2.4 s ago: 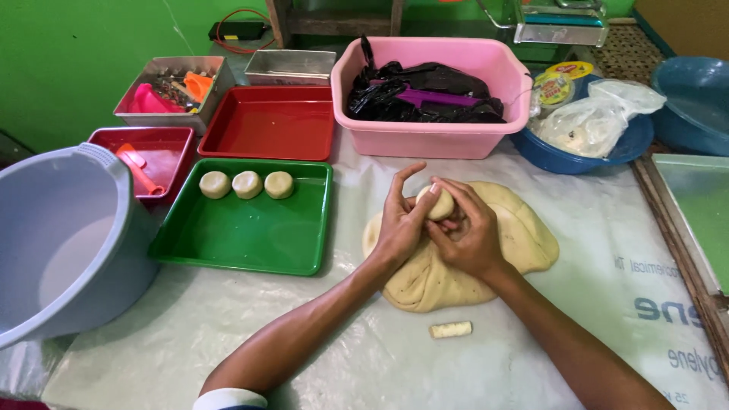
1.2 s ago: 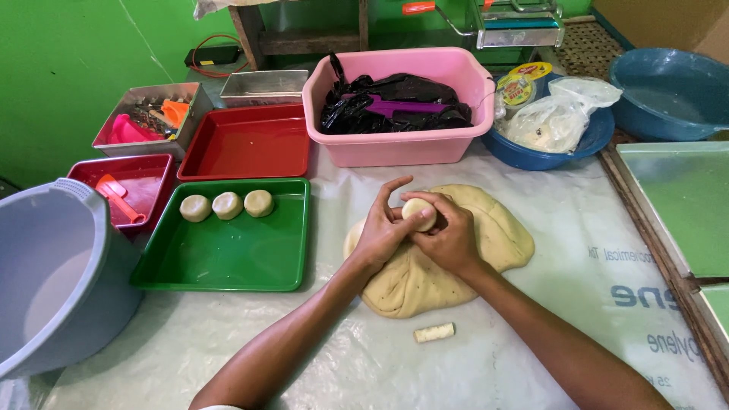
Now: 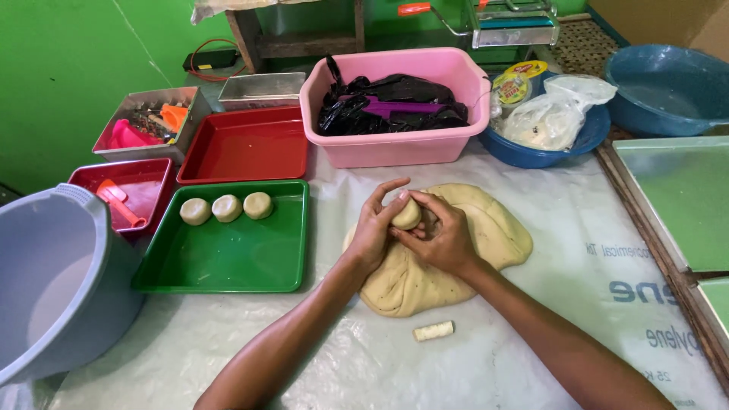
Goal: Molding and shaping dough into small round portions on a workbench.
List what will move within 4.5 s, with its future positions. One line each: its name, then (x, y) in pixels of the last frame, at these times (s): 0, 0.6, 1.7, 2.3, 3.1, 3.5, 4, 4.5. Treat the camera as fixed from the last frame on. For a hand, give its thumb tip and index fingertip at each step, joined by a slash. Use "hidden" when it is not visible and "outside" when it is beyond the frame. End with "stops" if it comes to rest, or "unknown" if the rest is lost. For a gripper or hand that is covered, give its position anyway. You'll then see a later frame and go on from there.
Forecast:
small round dough ball: (406, 213) (415, 209) (404, 215) (405, 214) (411, 209) (421, 220) (413, 215) (426, 151)
left hand: (406, 197)/(406, 180) (433, 225)/(417, 188) (438, 224)/(422, 212) (433, 228)/(419, 214) (424, 208)/(410, 184) (429, 220)/(413, 182) (424, 218)/(399, 176) (396, 204)/(406, 203)
right hand: (395, 230)/(405, 196) (400, 223)/(406, 187) (411, 217)/(394, 201) (415, 216)/(394, 198) (410, 215)/(418, 191) (410, 213)/(408, 205) (409, 231)/(401, 198) (402, 189)/(396, 137)

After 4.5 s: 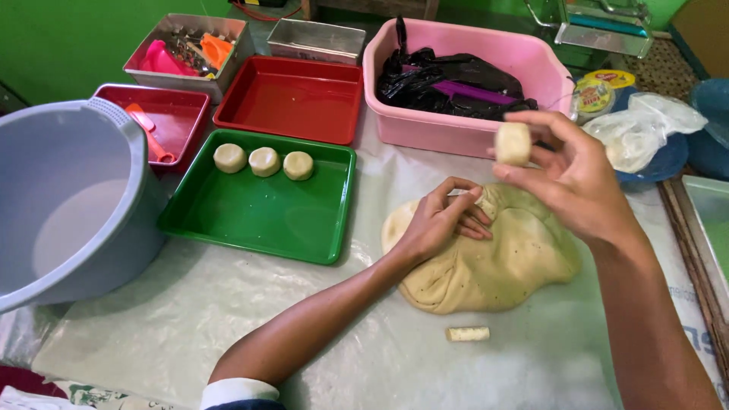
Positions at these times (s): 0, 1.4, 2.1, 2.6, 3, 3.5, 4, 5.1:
small round dough ball: (513, 143) (343, 171) stops
small round dough ball: hidden hidden hidden hidden hidden hidden (565, 189) (440, 180)
left hand: (475, 192)/(480, 193) (476, 208)/(484, 208) (489, 183)/(468, 195) (506, 187)/(485, 212) (502, 188)/(485, 217) (505, 188)/(483, 218) (494, 182)/(488, 194) (446, 159)/(458, 148)
right hand: (501, 178)/(507, 121) (393, 134)/(393, 120) (469, 204)/(478, 207) (486, 190)/(501, 215) (500, 183)/(516, 217) (532, 164)/(531, 213) (591, 146)/(571, 180) (496, 208)/(494, 187)

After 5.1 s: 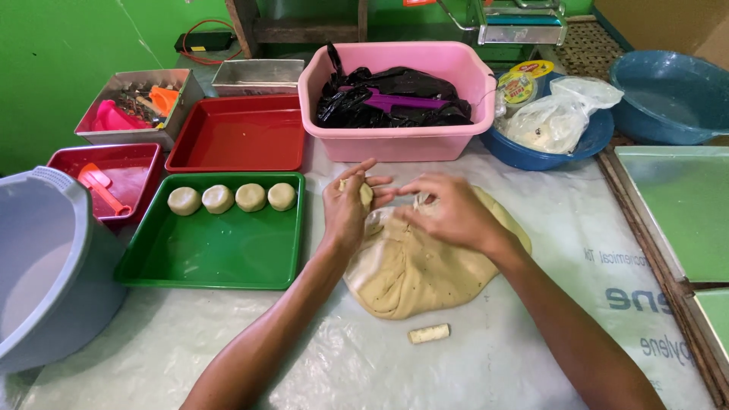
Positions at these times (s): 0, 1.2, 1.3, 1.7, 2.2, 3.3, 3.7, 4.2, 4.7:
small round dough ball: (360, 194) (373, 202) (371, 202) (374, 202) (368, 197) (385, 211) (388, 206) (391, 209) (392, 213)
left hand: (360, 173)/(372, 161) (392, 204)/(389, 186) (391, 203)/(387, 184) (394, 198)/(393, 189) (385, 178)/(383, 174) (420, 208)/(406, 232) (424, 211)/(405, 180) (417, 199)/(426, 204) (419, 196)/(414, 234)
right hand: (401, 214)/(398, 194) (414, 206)/(409, 193) (414, 205)/(409, 192) (419, 198)/(416, 185) (441, 184)/(428, 159) (440, 189)/(427, 178) (443, 186)/(430, 178) (433, 193)/(426, 183) (427, 198)/(421, 195)

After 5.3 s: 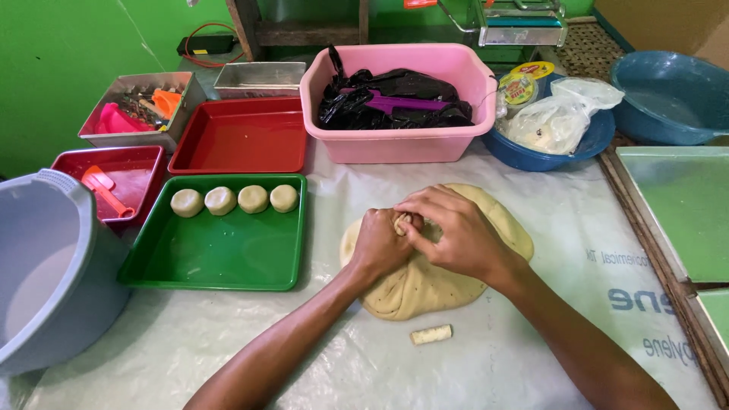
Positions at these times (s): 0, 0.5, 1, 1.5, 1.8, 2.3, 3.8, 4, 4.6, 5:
small round dough ball: (400, 224) (401, 221) (402, 222) (402, 220) (397, 218) (400, 215) hidden hidden hidden (466, 209)
left hand: (412, 226)/(402, 236) (422, 225)/(403, 221) (417, 226)/(411, 228) (424, 224)/(411, 233) (414, 211)/(410, 235) (414, 209)/(410, 230) (411, 203)/(416, 225) (411, 202)/(412, 231) (381, 180)/(430, 191) (381, 177)/(417, 186)
right hand: (403, 225)/(400, 211) (405, 229)/(400, 211) (408, 222)/(401, 216) (440, 185)/(437, 172) (438, 195)/(436, 180) (423, 210)/(422, 213) (417, 205)/(431, 214) (427, 199)/(432, 204) (394, 228)/(397, 192) (434, 185)/(446, 221)

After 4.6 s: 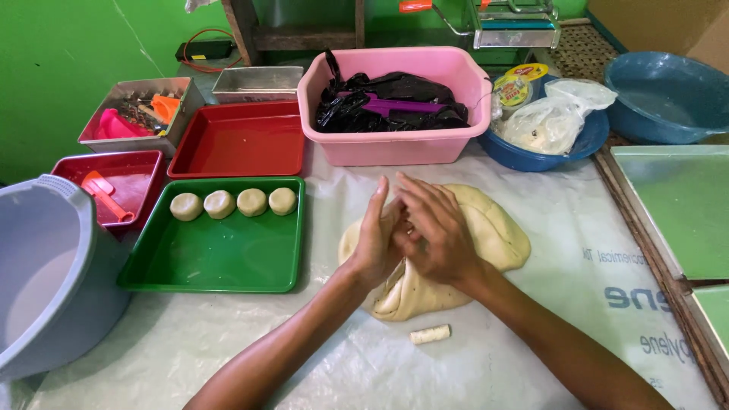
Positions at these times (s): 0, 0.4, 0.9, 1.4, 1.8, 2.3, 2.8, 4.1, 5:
small round dough ball: hidden (464, 209) (440, 205) (430, 210) (435, 215) (437, 205) (411, 210) (401, 229) (424, 213)
left hand: (379, 182)/(428, 192) (379, 178)/(415, 187) (387, 186)/(405, 188) (395, 192)/(407, 189) (392, 190)/(411, 197) (395, 190)/(416, 205) (403, 191)/(427, 199) (404, 200)/(417, 200) (439, 218)/(436, 209)
right hand: (392, 229)/(395, 193) (432, 186)/(444, 221) (416, 207)/(421, 198) (409, 207)/(402, 184) (403, 213)/(402, 215) (432, 197)/(420, 194) (396, 212)/(399, 170) (407, 222)/(406, 190) (412, 227)/(414, 181)

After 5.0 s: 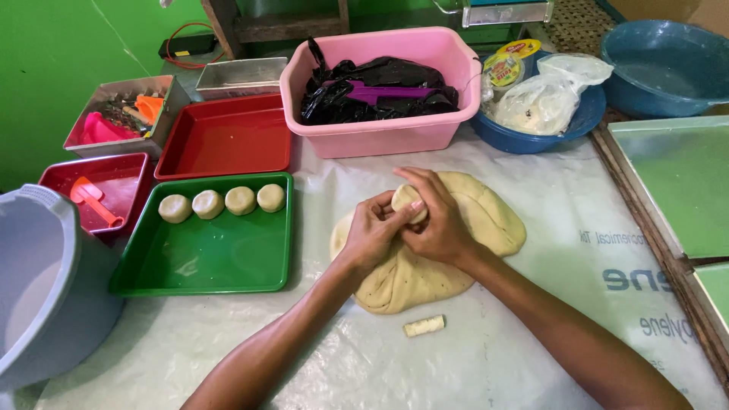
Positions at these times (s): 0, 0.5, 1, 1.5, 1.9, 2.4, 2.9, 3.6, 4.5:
small round dough ball: (409, 204) (415, 218) (412, 214) (408, 212) (395, 202) (408, 204) (402, 205) stops
left hand: (424, 208)/(422, 199) (410, 201)/(417, 213) (422, 213)/(418, 217) (426, 221)/(420, 216) (391, 188)/(406, 186) (386, 192)/(417, 197) (391, 193)/(411, 213) (398, 193)/(412, 200) (406, 199)/(412, 198)
right hand: (397, 218)/(395, 172) (394, 223)/(387, 190) (390, 222)/(385, 193) (396, 212)/(394, 165) (398, 215)/(384, 177) (399, 198)/(393, 187) (405, 192)/(390, 187) (398, 216)/(391, 169) (388, 231)/(386, 178)

